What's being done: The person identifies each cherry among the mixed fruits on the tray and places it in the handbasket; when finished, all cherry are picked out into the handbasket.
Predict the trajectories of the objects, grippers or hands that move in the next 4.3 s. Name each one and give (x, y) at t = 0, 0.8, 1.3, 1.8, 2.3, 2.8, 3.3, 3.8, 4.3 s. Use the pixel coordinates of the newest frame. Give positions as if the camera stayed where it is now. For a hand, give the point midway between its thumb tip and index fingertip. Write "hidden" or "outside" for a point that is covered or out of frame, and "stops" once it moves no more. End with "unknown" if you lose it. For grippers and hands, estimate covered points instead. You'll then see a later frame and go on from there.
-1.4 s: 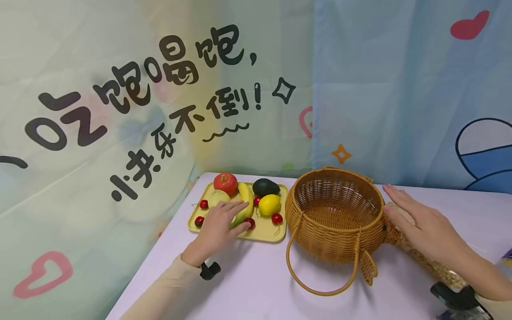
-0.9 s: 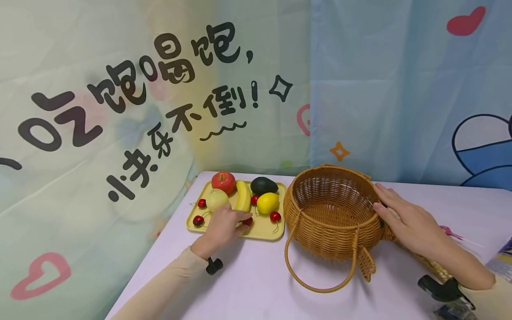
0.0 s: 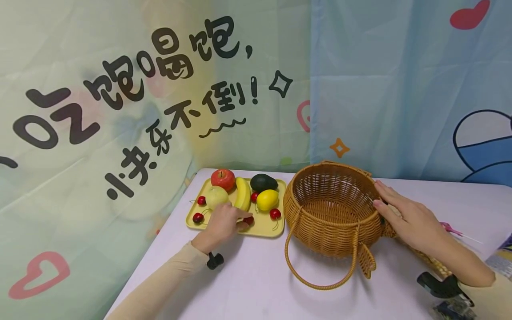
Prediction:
red cherry: (249, 220) (267, 213) (305, 182) (343, 177) (355, 198) (356, 209) (350, 212) (345, 215) (340, 219)
left hand: (257, 219) (276, 213) (312, 184) (350, 177) (361, 199) (360, 210) (361, 210) (366, 206) (361, 180)

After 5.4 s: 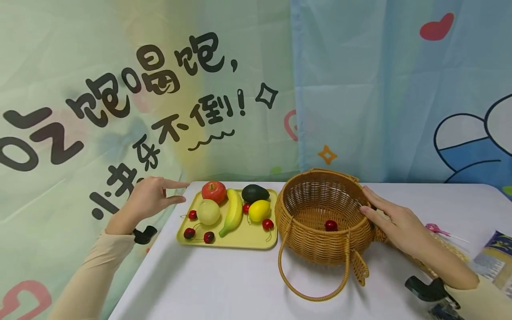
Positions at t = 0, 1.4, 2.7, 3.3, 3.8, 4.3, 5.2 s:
red cherry: (193, 215) (194, 215) (212, 185) (294, 190) (331, 183) (338, 200) (339, 212)
left hand: (196, 193) (205, 214) (222, 187) (301, 193) (334, 189) (343, 202) (343, 211)

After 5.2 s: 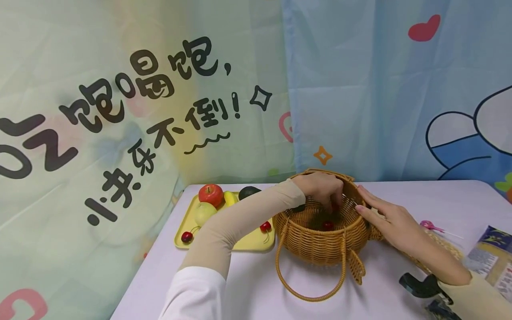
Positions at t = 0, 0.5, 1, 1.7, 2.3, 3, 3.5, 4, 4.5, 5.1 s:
left hand: (339, 211) (340, 210) (342, 211) (348, 201) (275, 202) (247, 209) (252, 208) stops

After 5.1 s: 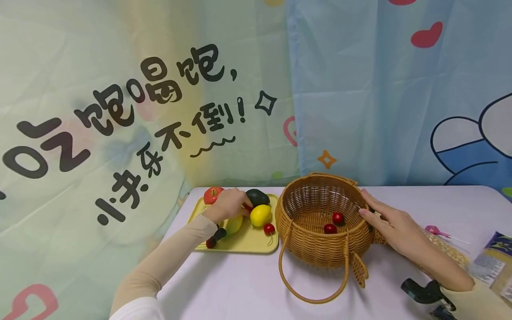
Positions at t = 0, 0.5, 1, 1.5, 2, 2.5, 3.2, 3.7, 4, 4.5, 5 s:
red cherry: (247, 209) (246, 198) (274, 192) (316, 190) (332, 200) (329, 207) (325, 214) (324, 216) stops
left hand: (259, 209) (256, 197) (283, 194) (323, 192) (338, 202) (331, 208) (329, 215) (331, 215) (337, 212) (345, 199) (304, 200)

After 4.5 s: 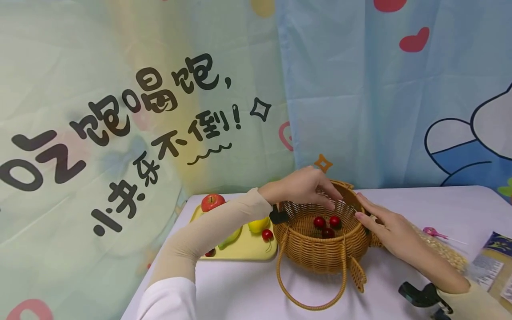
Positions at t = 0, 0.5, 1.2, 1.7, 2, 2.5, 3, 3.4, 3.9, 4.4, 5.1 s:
dark red cherry: (190, 248) (190, 248) (190, 248) (190, 248) (190, 246) (189, 246) (188, 247) (184, 237) (199, 211) (265, 191) (325, 203)
left hand: (342, 203) (301, 204) (203, 216) (200, 237) (201, 242) (201, 243) (200, 244) (196, 234) (212, 210) (274, 193) (331, 207)

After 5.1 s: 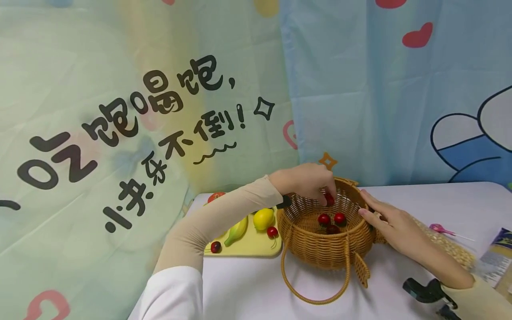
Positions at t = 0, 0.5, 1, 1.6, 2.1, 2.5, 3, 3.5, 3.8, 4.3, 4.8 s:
dark red cherry: (329, 199) (340, 216) (328, 220) (314, 226) stops
left hand: (335, 204) (342, 221) (339, 225) (342, 223) (344, 221) (346, 216) (336, 187) (273, 184) (260, 209) (272, 231) (280, 233)

